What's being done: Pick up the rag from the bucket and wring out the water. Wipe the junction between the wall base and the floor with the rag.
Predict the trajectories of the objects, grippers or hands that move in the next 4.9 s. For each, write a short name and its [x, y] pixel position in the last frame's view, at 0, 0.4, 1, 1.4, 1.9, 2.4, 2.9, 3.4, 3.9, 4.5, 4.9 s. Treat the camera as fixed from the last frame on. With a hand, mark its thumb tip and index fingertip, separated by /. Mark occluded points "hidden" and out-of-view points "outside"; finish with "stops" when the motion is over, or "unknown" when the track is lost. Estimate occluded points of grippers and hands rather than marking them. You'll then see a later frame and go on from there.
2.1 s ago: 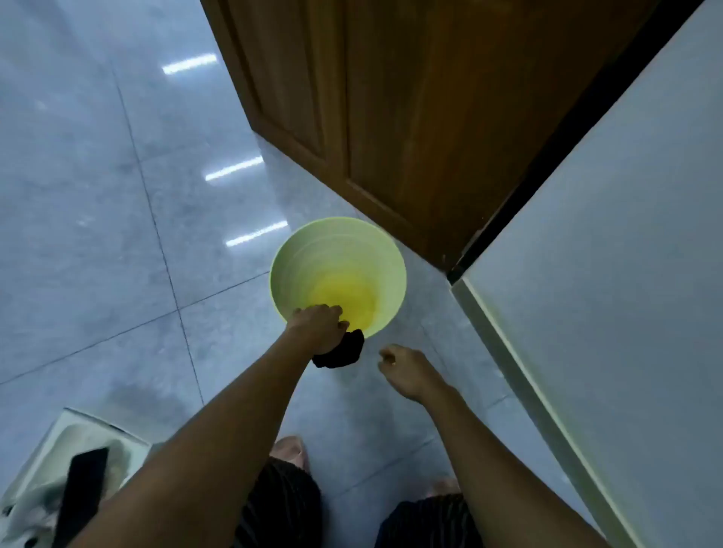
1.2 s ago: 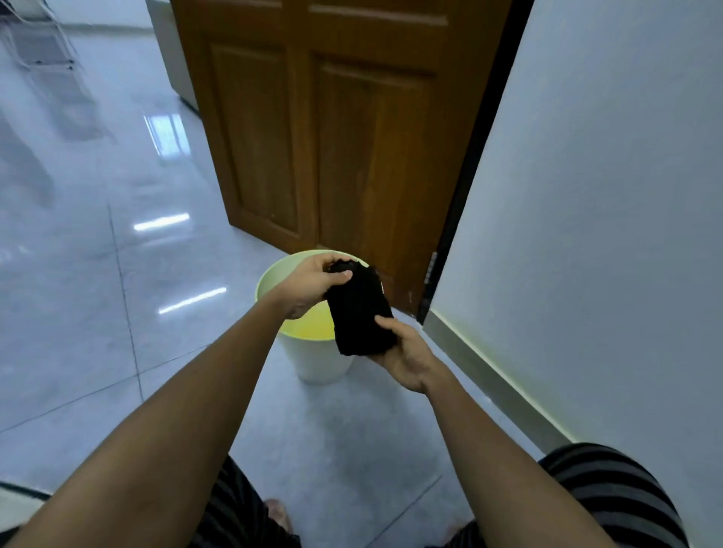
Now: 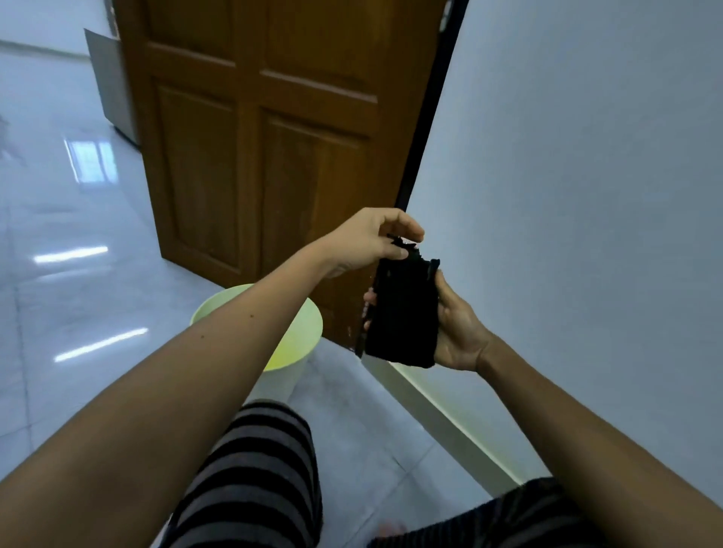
black rag: [403, 305] [412, 329] [372, 339] [380, 354] [398, 381] [386, 377] [378, 361] [382, 362] [402, 382] [404, 397] [393, 380]
left hand: [404, 256]/[419, 238] [381, 281]/[384, 273] [347, 405]/[347, 387] [350, 422]/[345, 394] stops
right hand: [435, 273]/[387, 284] [441, 299]/[395, 303] [363, 345]/[367, 332] [372, 359]/[362, 342] [396, 387]/[389, 375] [382, 385]/[379, 372] [375, 372]/[371, 357] [374, 371]/[372, 358] [395, 391]/[396, 381] [395, 404]/[394, 398] [394, 381]/[393, 385]

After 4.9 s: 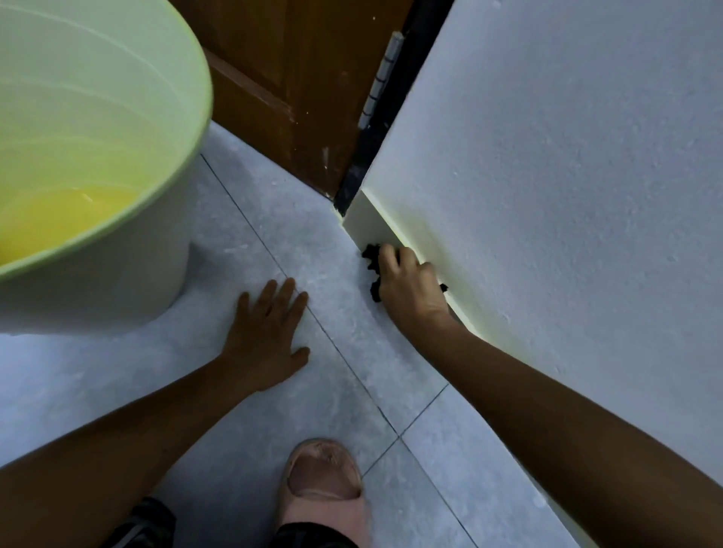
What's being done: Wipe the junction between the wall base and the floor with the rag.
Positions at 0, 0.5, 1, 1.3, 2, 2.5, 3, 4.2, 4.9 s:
black rag: [401, 276] [457, 337] [467, 379] [452, 338] [471, 369] [504, 410] [546, 466] [529, 451] [564, 506]
left hand: [311, 343]/[303, 287] [349, 383]/[359, 333] [352, 390]/[359, 333] [370, 394]/[358, 332] [389, 428]/[402, 367] [390, 428]/[401, 363] [424, 472]/[430, 403] [434, 508]/[454, 442] outside/[486, 487]
right hand: [404, 280]/[400, 283] [465, 348]/[453, 340] [464, 390]/[460, 380] [452, 348]/[444, 344] [464, 383]/[457, 376] [507, 417]/[489, 394] [554, 472]/[538, 464] [536, 470]/[519, 455] [561, 523]/[550, 513]

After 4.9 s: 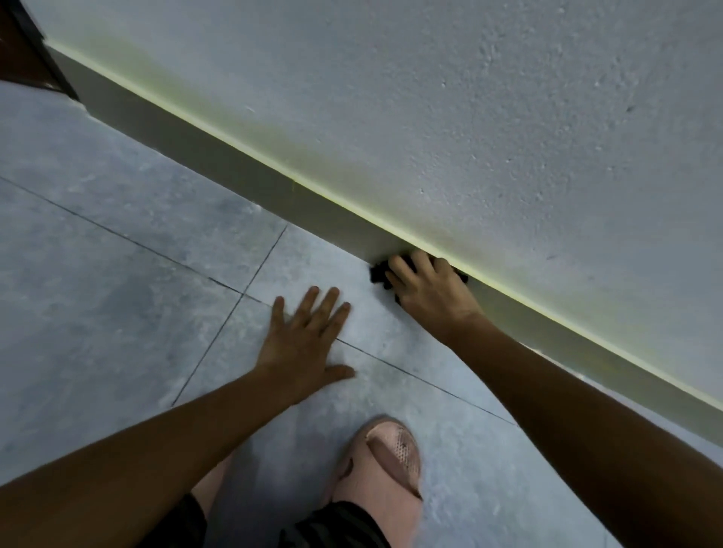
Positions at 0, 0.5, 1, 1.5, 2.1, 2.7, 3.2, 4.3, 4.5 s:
black rag: [416, 277] [421, 271] [460, 285] [505, 325] [486, 313] [490, 303] [520, 312] [563, 366] [558, 395]
left hand: [357, 365]/[347, 297] [357, 366]/[347, 298] [360, 367]/[350, 298] [386, 360]/[382, 297] [404, 385]/[411, 323] [405, 382]/[411, 319] [435, 414]/[445, 346] [453, 409]/[447, 341] [472, 412]/[475, 350]
right hand: [414, 290]/[410, 290] [417, 286]/[412, 284] [457, 291]/[441, 282] [506, 334]/[500, 328] [483, 324]/[474, 319] [490, 306]/[470, 301] [518, 318]/[499, 313] [581, 390]/[561, 349] [576, 391]/[575, 380]

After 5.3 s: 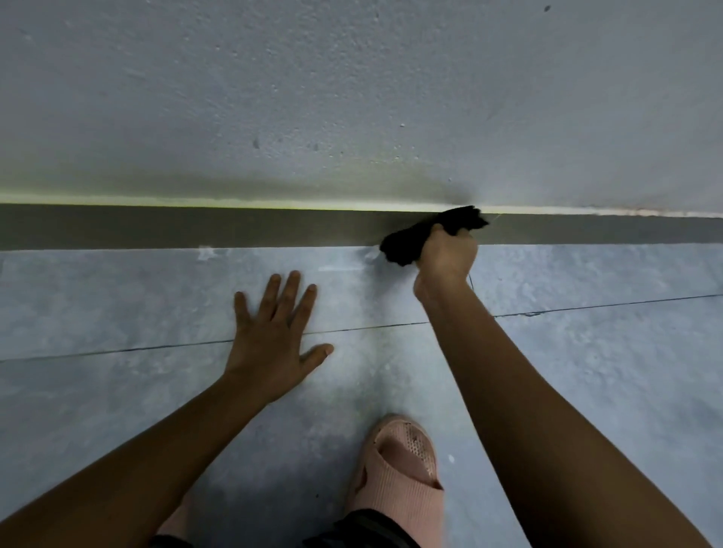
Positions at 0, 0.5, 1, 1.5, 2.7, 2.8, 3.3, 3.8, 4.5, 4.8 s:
black rag: [430, 234] [456, 236] [474, 241] [460, 248] [443, 267] [450, 271] [449, 277] [402, 281] [457, 297] [395, 320]
left hand: [330, 341]/[309, 281] [352, 333]/[337, 274] [365, 339]/[353, 277] [365, 339]/[354, 277] [362, 339]/[351, 277] [350, 340]/[343, 279] [326, 343]/[313, 281] [317, 345]/[298, 281] stops
right hand: [431, 235]/[434, 225] [459, 242]/[459, 230] [479, 243]/[474, 236] [475, 242]/[471, 233] [421, 252]/[475, 254] [431, 254]/[487, 252] [434, 270]/[464, 249] [401, 289]/[400, 247] [471, 312]/[443, 272] [413, 345]/[370, 312]

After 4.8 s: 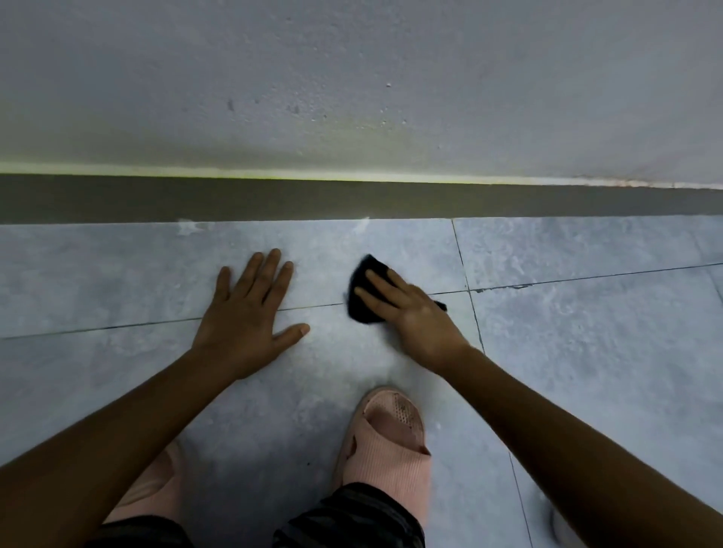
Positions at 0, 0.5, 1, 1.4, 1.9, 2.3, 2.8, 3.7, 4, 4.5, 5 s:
black rag: [384, 294] [411, 250] [382, 249] [404, 255] [350, 271] [314, 283] [236, 273] [318, 247] [180, 251] [234, 250] [294, 307]
left hand: [305, 322]/[285, 255] [300, 315]/[279, 255] [240, 316]/[212, 263] [240, 321]/[209, 259] [240, 327]/[217, 261] [216, 320]/[184, 261] [139, 322]/[96, 261] [142, 317]/[95, 260] [112, 321]/[55, 271] [41, 340]/outside [95, 347]/[71, 294]
right hand: [402, 318]/[359, 286] [418, 267]/[396, 222] [384, 266]/[364, 219] [409, 275]/[393, 226] [371, 296]/[329, 259] [332, 310]/[286, 279] [254, 298]/[197, 272] [350, 268]/[294, 225] [195, 278]/[137, 237] [246, 273]/[203, 230] [308, 333]/[269, 304]

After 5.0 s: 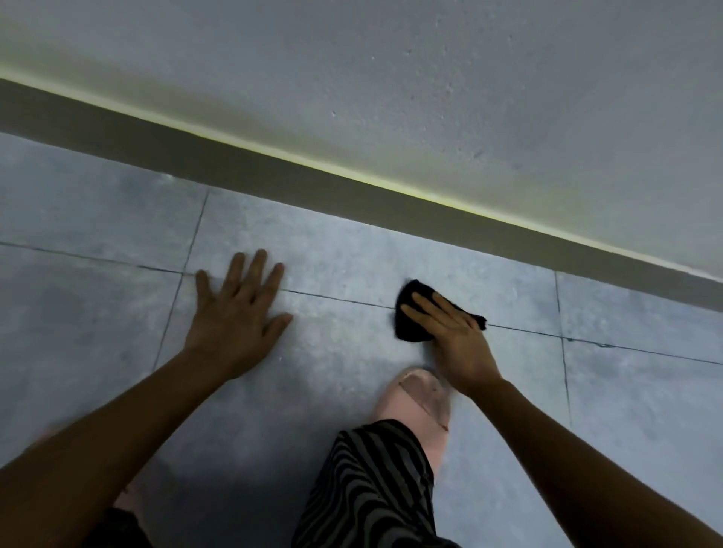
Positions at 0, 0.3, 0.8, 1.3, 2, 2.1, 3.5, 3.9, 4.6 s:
black rag: [428, 313] [505, 334] [400, 313] [352, 292] [298, 228] [272, 223] [169, 195] [83, 176] [13, 168]
left hand: [288, 304]/[273, 258] [293, 312]/[278, 262] [270, 301]/[249, 249] [201, 268]/[165, 222] [193, 275]/[154, 224] [193, 275]/[154, 224] [59, 268]/[1, 215] [9, 252]/outside outside
right hand: [435, 337]/[406, 305] [492, 342]/[498, 301] [416, 332]/[377, 312] [362, 310]/[322, 289] [313, 250]/[266, 215] [282, 248]/[237, 210] [197, 214]/[131, 183] [102, 192]/[37, 154] [30, 172]/outside

